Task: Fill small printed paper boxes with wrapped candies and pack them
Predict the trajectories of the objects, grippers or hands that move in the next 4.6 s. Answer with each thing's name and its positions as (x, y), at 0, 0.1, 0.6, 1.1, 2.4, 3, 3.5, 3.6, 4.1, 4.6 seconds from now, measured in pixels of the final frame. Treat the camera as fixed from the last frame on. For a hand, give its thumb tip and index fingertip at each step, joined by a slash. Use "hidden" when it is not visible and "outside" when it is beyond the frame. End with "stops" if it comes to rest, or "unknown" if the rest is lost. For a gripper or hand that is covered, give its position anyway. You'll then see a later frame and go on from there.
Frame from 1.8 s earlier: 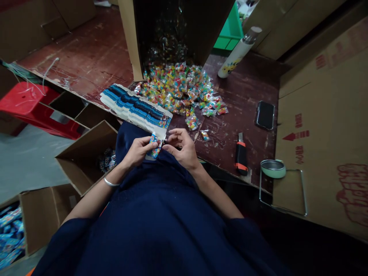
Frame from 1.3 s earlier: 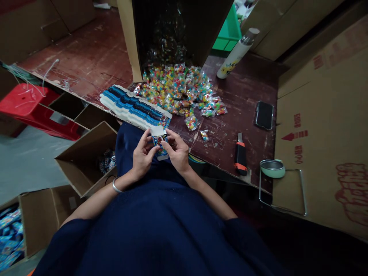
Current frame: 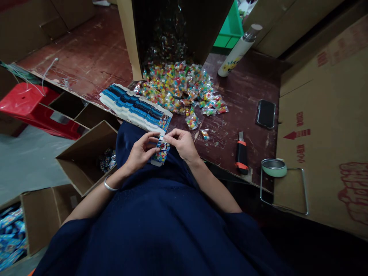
small blue printed paper box: (160, 150) (161, 151) (154, 166) (162, 145) (165, 151) (163, 151) hidden hidden hidden hidden
small blue printed paper box: hidden hidden hidden hidden (164, 122) (164, 122) (165, 123) (165, 124) (154, 139) (158, 146)
clear packet of colorful candy: (205, 134) (205, 134) (205, 132) (181, 136) hidden hidden hidden hidden hidden hidden
left hand: (161, 149)/(159, 135) (162, 149)/(161, 136) (151, 163)/(157, 151) (163, 153)/(161, 146) (169, 153)/(158, 141) (165, 153)/(163, 138) (124, 143)/(126, 135) (129, 144)/(130, 135) (152, 134)/(159, 139) (161, 148)/(163, 146)
right hand: (162, 137)/(167, 139) (162, 137)/(166, 141) (204, 133)/(205, 128) (183, 132)/(188, 133) (166, 141)/(169, 139) (163, 138)/(167, 143) (162, 136)/(163, 124) (162, 135)/(163, 126) (160, 155)/(156, 155) (160, 147)/(167, 141)

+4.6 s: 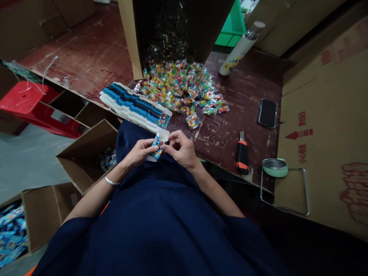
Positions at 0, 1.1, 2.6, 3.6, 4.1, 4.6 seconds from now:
small blue printed paper box: (158, 146) (162, 151) (162, 150) (164, 151) (163, 150) (125, 137)
left hand: (161, 147)/(163, 145) (163, 149)/(154, 139) (162, 153)/(162, 149) (167, 152)/(157, 141) (165, 153)/(162, 136) (126, 142)/(131, 136)
right hand: (160, 147)/(167, 140) (164, 139)/(167, 139) (188, 128)/(189, 127) (165, 141)/(168, 136) (161, 137)/(166, 141) (140, 116)/(141, 101)

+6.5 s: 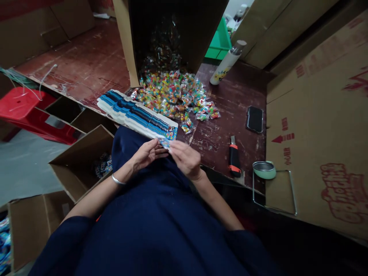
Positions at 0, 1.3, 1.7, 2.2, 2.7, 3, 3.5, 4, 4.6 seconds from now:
small blue printed paper box: (164, 143) (161, 149) (158, 156) (156, 157) (158, 159) (157, 167) (149, 154) (160, 156) (158, 154)
clear packet of colorful candy: hidden hidden hidden hidden hidden hidden (185, 128) (164, 147) hidden
left hand: (160, 139)/(162, 145) (162, 154)/(155, 134) (161, 158)/(156, 146) (160, 158)/(153, 144) (160, 160)/(158, 146) (159, 164)/(154, 156) (150, 158)/(150, 155) (161, 162)/(161, 154) (160, 156)/(153, 141)
right hand: (171, 152)/(166, 151) (160, 149)/(167, 135) (162, 147)/(161, 147) (158, 147)/(162, 147) (162, 148)/(163, 154) (179, 135)/(179, 138) (190, 129)/(191, 131) (166, 143)/(164, 146) (165, 148)/(164, 144)

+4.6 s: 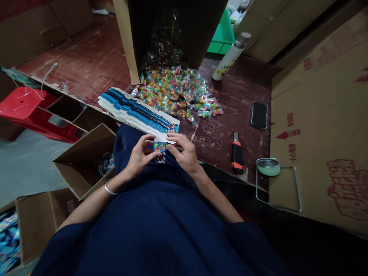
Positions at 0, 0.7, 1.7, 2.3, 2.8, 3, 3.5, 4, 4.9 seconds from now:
small blue printed paper box: (173, 128) (173, 128) (173, 128) (173, 128) (173, 128) (173, 128) (172, 134) (159, 141) (158, 147)
heap of wrapped colorful candies: (177, 93) (177, 93) (177, 94) (178, 96) (179, 101) (180, 102) stops
right hand: (167, 145)/(166, 141) (161, 146)/(166, 146) (199, 72)/(202, 73) (196, 82)/(199, 86) (202, 102)/(204, 105) (193, 107)/(199, 101) (173, 143)/(172, 135) (169, 153)/(163, 152) (159, 146)/(161, 149)

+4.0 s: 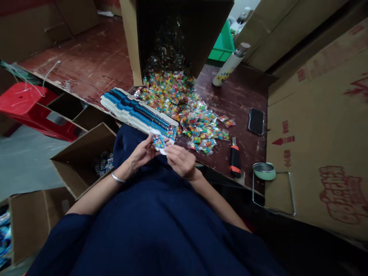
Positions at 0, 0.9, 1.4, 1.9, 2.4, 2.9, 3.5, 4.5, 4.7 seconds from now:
small blue printed paper box: (160, 142) (159, 148) (158, 157) (158, 158) (158, 160) (150, 167) (156, 160) (163, 156) (163, 154)
left hand: (154, 133)/(162, 141) (158, 150)/(152, 141) (160, 159)/(156, 146) (159, 157)/(153, 144) (159, 159)/(156, 144) (150, 166)/(150, 154) (159, 162)/(157, 158) (164, 160)/(161, 145) (164, 158)/(157, 141)
right hand: (169, 155)/(164, 153) (160, 147)/(162, 150) (163, 148)/(160, 146) (161, 146)/(162, 147) (160, 145)/(163, 151) (190, 145)/(191, 143) (189, 147)/(191, 142) (164, 146)/(166, 151) (165, 147)/(161, 151)

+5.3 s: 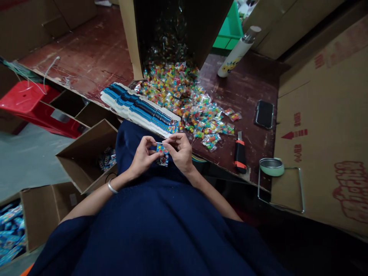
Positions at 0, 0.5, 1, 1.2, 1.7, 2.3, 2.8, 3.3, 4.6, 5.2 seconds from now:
small blue printed paper box: (163, 153) (161, 153) (116, 139) hidden hidden hidden hidden hidden hidden hidden
small blue printed paper box: (174, 126) (174, 126) (174, 128) (173, 129) (160, 139) (162, 144) (165, 151) (162, 150) (155, 148) (162, 145)
left hand: (165, 153)/(155, 144) (163, 154)/(159, 140) (123, 143)/(125, 134) (138, 143)/(136, 137) (158, 137)/(164, 135) (163, 144)/(161, 140) (166, 151)/(161, 142) (164, 152)/(156, 140) (156, 152)/(156, 148) (164, 150)/(159, 137)
right hand: (164, 142)/(167, 141) (161, 142)/(165, 146) (170, 139)/(171, 130) (173, 136)/(172, 136) (161, 156)/(159, 145) (165, 143)/(169, 138) (167, 142)/(167, 142) (163, 142)/(168, 142) (189, 120)/(187, 121) (164, 136)/(164, 138)

